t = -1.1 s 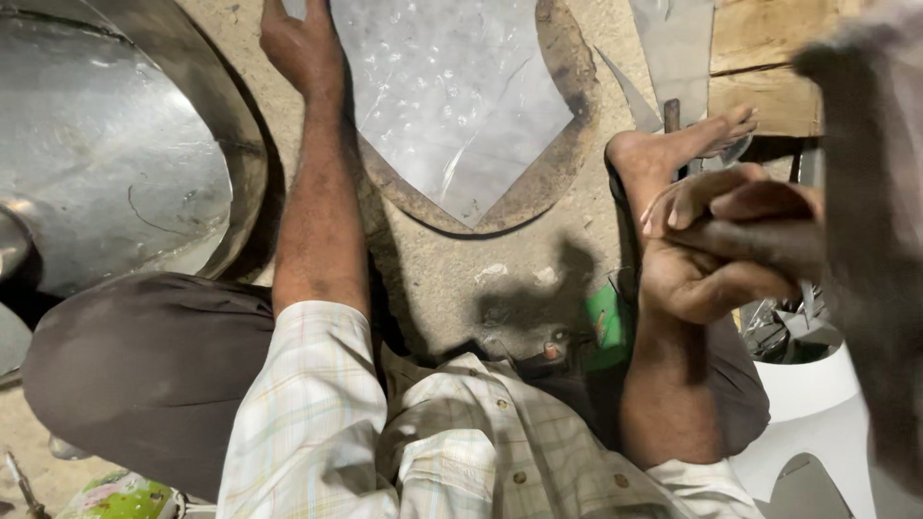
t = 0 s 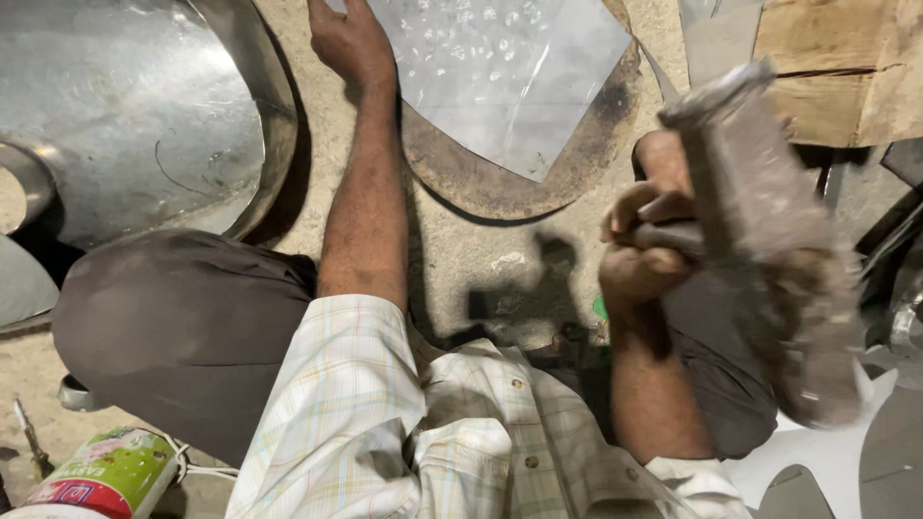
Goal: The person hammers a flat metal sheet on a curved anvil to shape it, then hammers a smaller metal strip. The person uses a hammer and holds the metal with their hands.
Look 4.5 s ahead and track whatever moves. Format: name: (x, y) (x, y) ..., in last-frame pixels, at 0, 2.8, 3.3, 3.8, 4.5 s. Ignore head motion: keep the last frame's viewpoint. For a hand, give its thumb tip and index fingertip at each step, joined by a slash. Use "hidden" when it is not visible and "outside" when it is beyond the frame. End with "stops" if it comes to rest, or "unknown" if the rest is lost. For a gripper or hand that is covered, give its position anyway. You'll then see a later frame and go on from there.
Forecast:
dimpled silver metal sheet: (498, 43) hidden hidden (484, 72) (481, 68)
steel hammer with wooden handle: (750, 242) (619, 128) (673, 128) (742, 144) (607, 81)
right hand: (644, 242)/(632, 219) (626, 167)/(629, 147) (627, 147)/(636, 128) (680, 142)/(694, 120) (601, 142)/(616, 139)

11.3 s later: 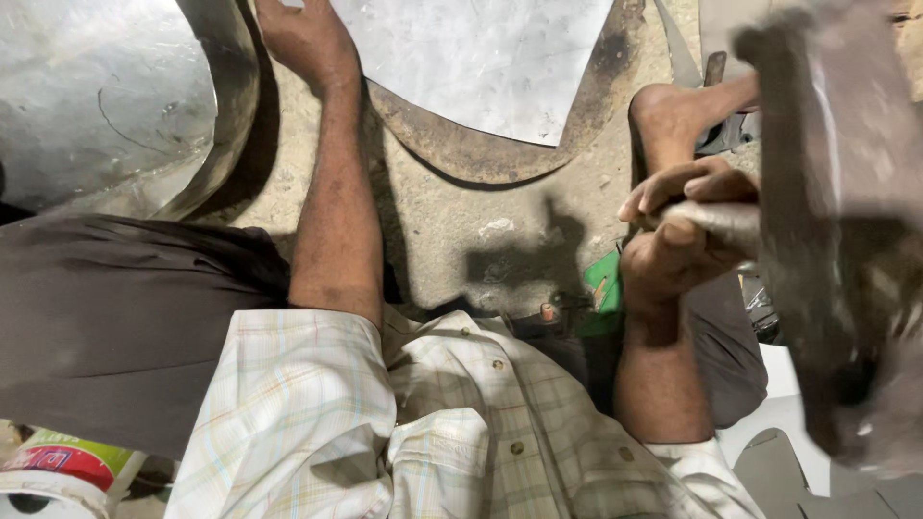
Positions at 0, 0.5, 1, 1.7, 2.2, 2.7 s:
dimpled silver metal sheet: (469, 36) (464, 25) (457, 19) (446, 9) (438, 8) (420, 4)
steel hammer with wooden handle: (822, 238) (865, 195) (894, 123) (546, 174) (521, 177) (518, 173)
right hand: (655, 212)/(659, 184) (698, 212)/(690, 173) (783, 196)/(762, 115) (532, 220)/(542, 221) (497, 223)/(519, 213) (494, 219)/(519, 212)

